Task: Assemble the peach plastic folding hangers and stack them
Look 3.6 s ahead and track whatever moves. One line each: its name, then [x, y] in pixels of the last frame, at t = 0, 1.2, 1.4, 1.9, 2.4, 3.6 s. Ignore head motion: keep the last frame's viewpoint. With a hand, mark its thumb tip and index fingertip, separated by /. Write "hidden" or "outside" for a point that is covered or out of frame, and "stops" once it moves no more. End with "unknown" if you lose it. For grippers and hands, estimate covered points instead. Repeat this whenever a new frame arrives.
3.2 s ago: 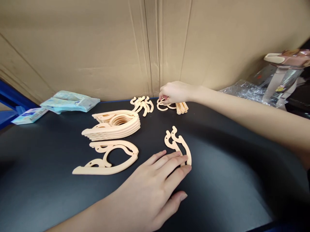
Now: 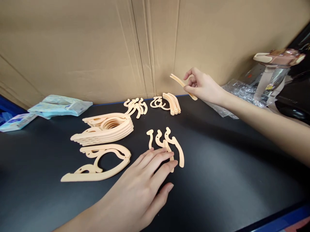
peach plastic hanger hook: [151, 143] [157, 145] stops
long curved peach hanger arm: [184, 86] [163, 126] stops
long curved peach hanger arm: [176, 101] [176, 101] [176, 101] [179, 101] [182, 102] [168, 99]
left hand: [169, 180]/[179, 166] [171, 187]/[184, 175] stops
right hand: [186, 91]/[182, 82] [183, 96]/[176, 98] [184, 98]/[176, 99] [182, 98]/[180, 97] [179, 100]/[179, 101] [170, 103]/[164, 95]

